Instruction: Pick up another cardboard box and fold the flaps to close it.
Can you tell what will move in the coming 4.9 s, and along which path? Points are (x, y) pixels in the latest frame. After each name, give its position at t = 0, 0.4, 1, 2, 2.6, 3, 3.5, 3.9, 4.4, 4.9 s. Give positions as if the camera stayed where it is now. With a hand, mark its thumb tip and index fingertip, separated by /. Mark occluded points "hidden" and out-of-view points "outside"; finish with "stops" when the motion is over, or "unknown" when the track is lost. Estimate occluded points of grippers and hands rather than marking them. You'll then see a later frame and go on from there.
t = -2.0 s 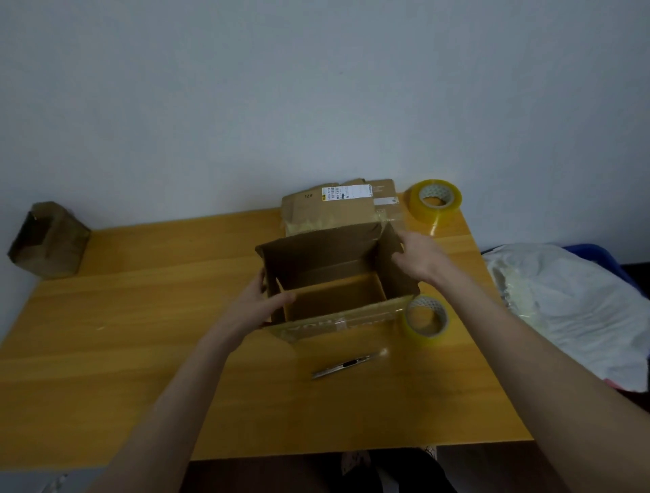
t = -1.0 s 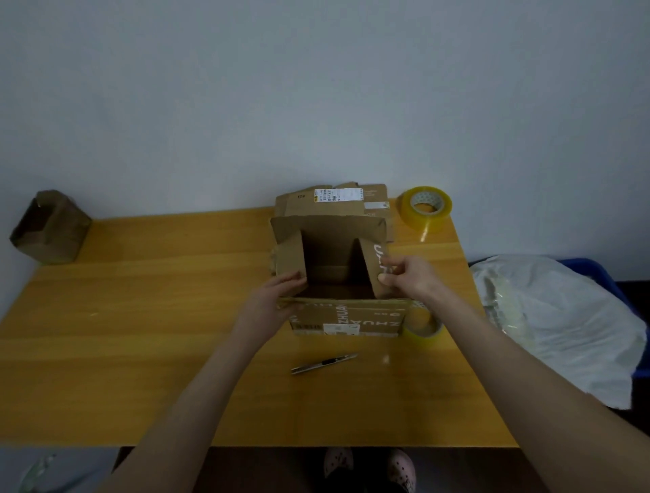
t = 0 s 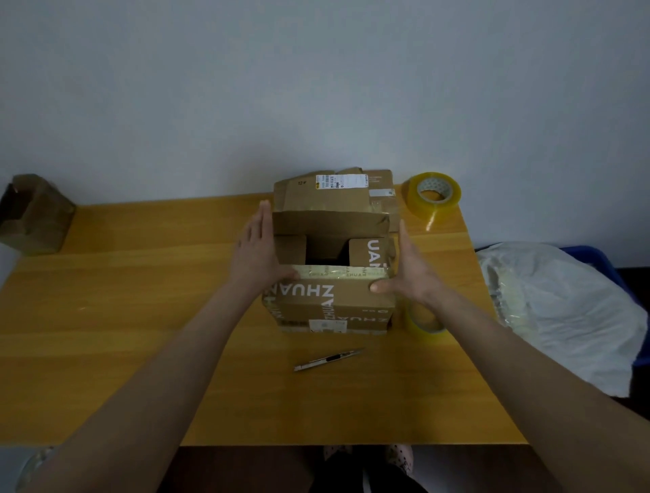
cardboard box with white ZHUAN lettering and orange sticker: (331, 274) (331, 281) (333, 292) (333, 304) (327, 303) (327, 300) (324, 306) (328, 311) stops
slim silver and black utility knife: (327, 360) (327, 360) (327, 360) (327, 360) (327, 360) (322, 371) (339, 305) (326, 284) (262, 282) (243, 323)
left hand: (301, 275)/(263, 202) (312, 276)/(294, 238) (316, 293)/(296, 249) (317, 316)/(305, 267) (311, 319)/(306, 271) (312, 317)/(307, 270) (310, 319)/(302, 271) (315, 304)/(297, 279) (260, 295)/(256, 301) (300, 293)/(286, 268)
right hand: (367, 289)/(404, 218) (367, 277)/(378, 240) (355, 312)/(381, 250) (356, 315)/(375, 270) (347, 319)/(354, 292) (332, 371)/(333, 354) (346, 314)/(347, 310) (328, 286)/(324, 274) (315, 302)/(320, 286) (320, 299)/(319, 288)

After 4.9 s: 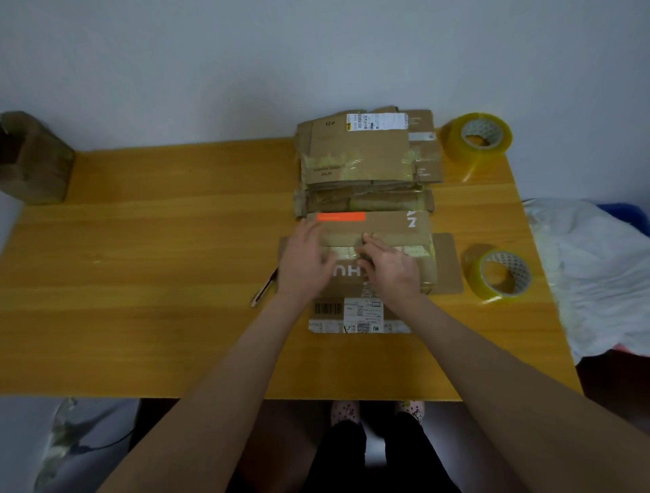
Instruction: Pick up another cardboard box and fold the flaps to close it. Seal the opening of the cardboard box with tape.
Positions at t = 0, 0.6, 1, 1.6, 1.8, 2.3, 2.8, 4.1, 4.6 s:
cardboard box with white ZHUAN lettering and orange sticker: (368, 268) (376, 267) (389, 265) (382, 270) stops
thinner roll of yellowish packing tape: (499, 273) (499, 273) (500, 267) (382, 227) (377, 223) (360, 233) (374, 236) (373, 233) (366, 233)
left hand: (337, 246)/(319, 220) (377, 282)/(354, 228) (375, 281)/(355, 228) (364, 270)/(341, 226) (352, 235)/(340, 227) (328, 232)/(327, 244) (323, 237)/(325, 241) (281, 240)/(286, 246) (306, 254)/(309, 263)
right hand: (358, 254)/(355, 242) (418, 251)/(422, 235) (496, 274)/(489, 269) (380, 204)/(374, 206) (372, 196)/(370, 200) (350, 239)/(356, 214) (357, 195)/(348, 202) (355, 227)/(341, 197) (351, 238)/(351, 206)

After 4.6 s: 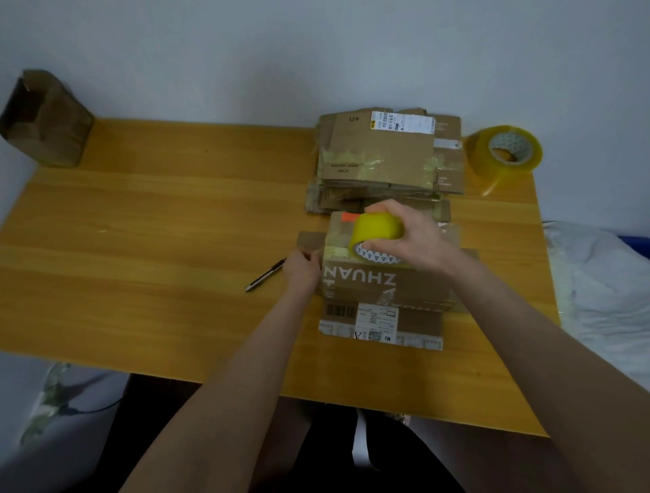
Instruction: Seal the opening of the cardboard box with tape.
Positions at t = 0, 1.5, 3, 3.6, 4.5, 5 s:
cardboard box with white ZHUAN lettering and orange sticker: (386, 276) (421, 282) (376, 275) (379, 276) (369, 273) (350, 257)
thinner roll of yellowish packing tape: (378, 239) (447, 239) (450, 255) (487, 270) (507, 286) (457, 274)
left hand: (312, 251)/(314, 260) (398, 293)/(375, 230) (384, 299)/(372, 235) (392, 302)/(385, 239) (438, 299)/(421, 240) (418, 281)/(409, 236)
right hand: (361, 242)/(366, 208) (435, 233)/(439, 221) (423, 258)/(434, 225) (450, 239)/(458, 237) (473, 258)/(482, 255) (436, 253)/(447, 251)

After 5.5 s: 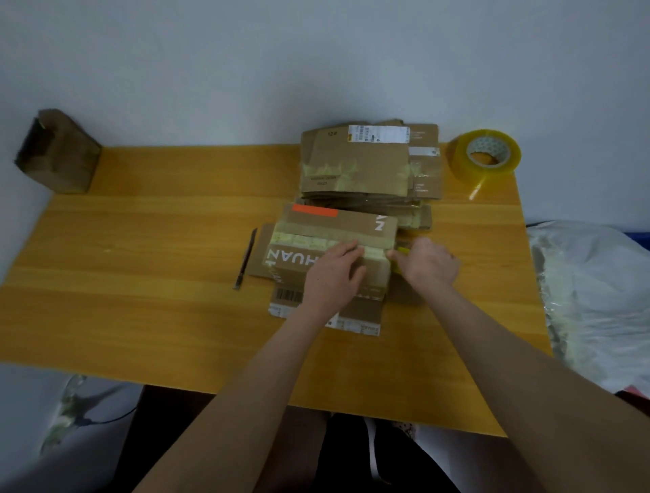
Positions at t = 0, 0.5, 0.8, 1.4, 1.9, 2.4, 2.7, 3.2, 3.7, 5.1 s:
cardboard box with white ZHUAN lettering and orange sticker: (331, 262) (322, 259) (322, 259) (322, 259) (319, 258) (318, 263) (318, 261) (324, 261) stops
thinner roll of yellowish packing tape: (405, 258) (394, 254) (395, 255) (397, 256) (404, 256) (425, 257) (420, 260) (419, 272) (425, 268) (426, 268)
slim silver and black utility knife: (246, 259) (238, 247) (236, 248) (235, 266) (360, 234) (360, 248) (364, 250) (394, 255) stops
left hand: (364, 263)/(361, 244) (236, 266)/(231, 257) (237, 267)/(236, 265) (225, 280)/(226, 283) (352, 240)/(347, 240) (352, 256)/(345, 250) (359, 255)/(351, 253) (391, 257)/(384, 264) stops
right hand: (389, 247)/(410, 256) (376, 242)/(398, 244) (376, 243)/(399, 240) (382, 243)/(402, 249) (391, 249)/(400, 246) (410, 244)/(426, 240) (409, 247)/(409, 237) (412, 244)/(410, 244) (419, 242)/(414, 248) (420, 244)/(417, 247)

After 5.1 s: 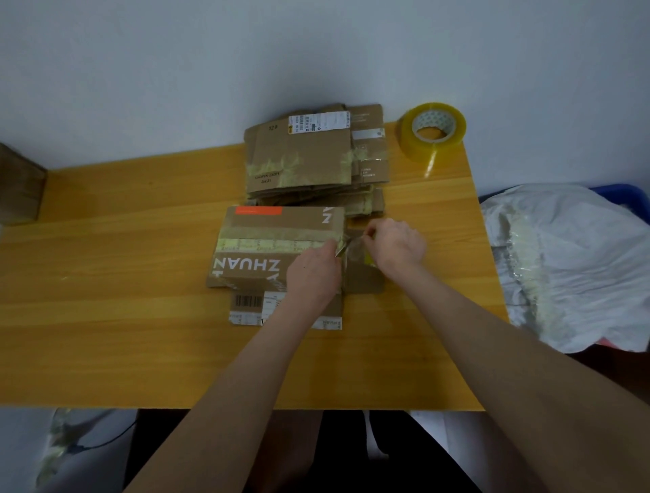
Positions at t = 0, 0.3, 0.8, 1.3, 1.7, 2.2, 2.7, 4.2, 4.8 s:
cardboard box with white ZHUAN lettering and orange sticker: (279, 261) (280, 261) (277, 262) (273, 258) (271, 259) (245, 266) (222, 261) (221, 244) (218, 243)
thinner roll of yellowish packing tape: (377, 255) (397, 256) (397, 255) (384, 261) (382, 264) (352, 280) (342, 273) (271, 272) (267, 261)
slim silver and black utility knife: (342, 249) (349, 250) (342, 305) (335, 366) stops
left hand: (333, 251)/(332, 256) (333, 252)/(336, 251) (352, 258)/(333, 257) (342, 243)/(331, 218) (336, 242)/(321, 218) (297, 272)/(295, 240) (257, 275)/(269, 247) (201, 264)/(190, 240) (206, 261)/(178, 232)
right hand: (366, 231)/(366, 234) (371, 229)/(366, 234) (399, 215)/(396, 223) (391, 224)/(391, 229) (383, 232)/(383, 236) (355, 248)/(353, 253) (338, 248)/(340, 251) (274, 246)/(271, 251) (268, 231)/(266, 235)

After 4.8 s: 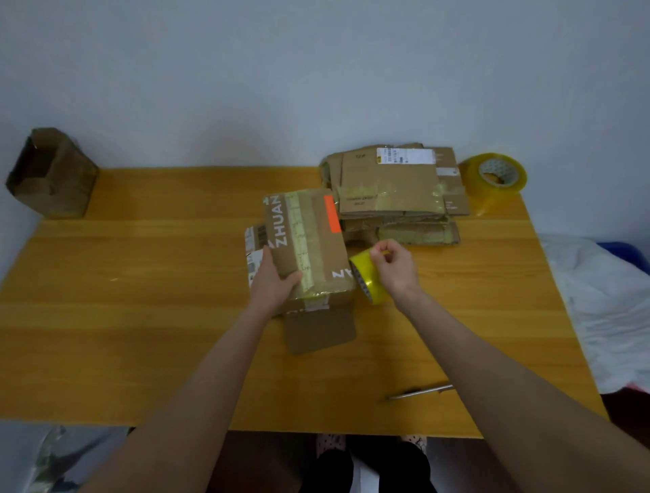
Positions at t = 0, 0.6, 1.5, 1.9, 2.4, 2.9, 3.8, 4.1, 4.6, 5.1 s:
cardboard box with white ZHUAN lettering and orange sticker: (307, 256) (315, 253) (313, 249) (313, 249) (313, 249) (313, 249) (313, 249) (310, 237) (305, 241) (306, 240)
thinner roll of yellowish packing tape: (370, 276) (376, 281) (367, 269) (372, 266) (387, 278) (389, 288) (366, 277) (363, 276) (370, 277) (370, 277)
slim silver and black utility knife: (421, 391) (421, 391) (421, 391) (421, 391) (421, 391) (421, 391) (421, 391) (421, 391) (421, 391) (400, 373)
left hand: (301, 272)/(270, 241) (306, 269)/(276, 236) (335, 244)/(340, 250) (318, 252)/(322, 257) (278, 282)/(278, 283) (271, 290)/(273, 294) (272, 277)/(265, 276) (297, 282)/(306, 265) (305, 292)/(322, 265) (309, 285)/(323, 266)
right hand: (374, 247)/(372, 252) (382, 252)/(381, 257) (347, 243)/(364, 211) (364, 262)/(385, 269) (370, 272)/(375, 269) (374, 279)/(380, 272) (353, 266)/(362, 259) (352, 262)/(361, 260) (380, 349)/(386, 327) (406, 370)/(407, 365)

